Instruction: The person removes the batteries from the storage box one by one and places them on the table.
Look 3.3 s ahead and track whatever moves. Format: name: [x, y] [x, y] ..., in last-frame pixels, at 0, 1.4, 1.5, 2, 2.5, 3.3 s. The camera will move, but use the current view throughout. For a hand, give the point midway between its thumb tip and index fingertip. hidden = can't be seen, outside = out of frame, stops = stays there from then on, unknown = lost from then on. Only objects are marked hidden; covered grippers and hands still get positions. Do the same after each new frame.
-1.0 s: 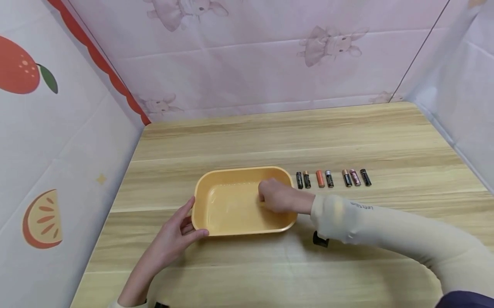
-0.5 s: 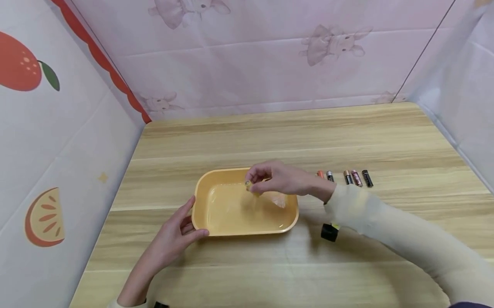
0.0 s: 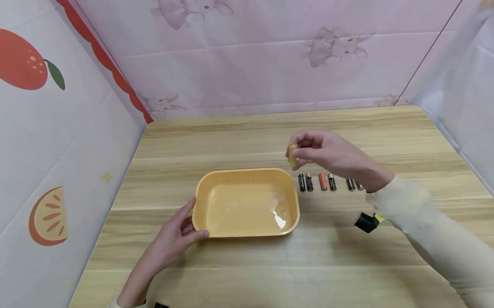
yellow battery: [293, 156] [393, 155] [392, 160] [385, 172] [379, 181] [377, 181]
right hand: [288, 154] [384, 155] [383, 159] [376, 172] [374, 180] [374, 179]

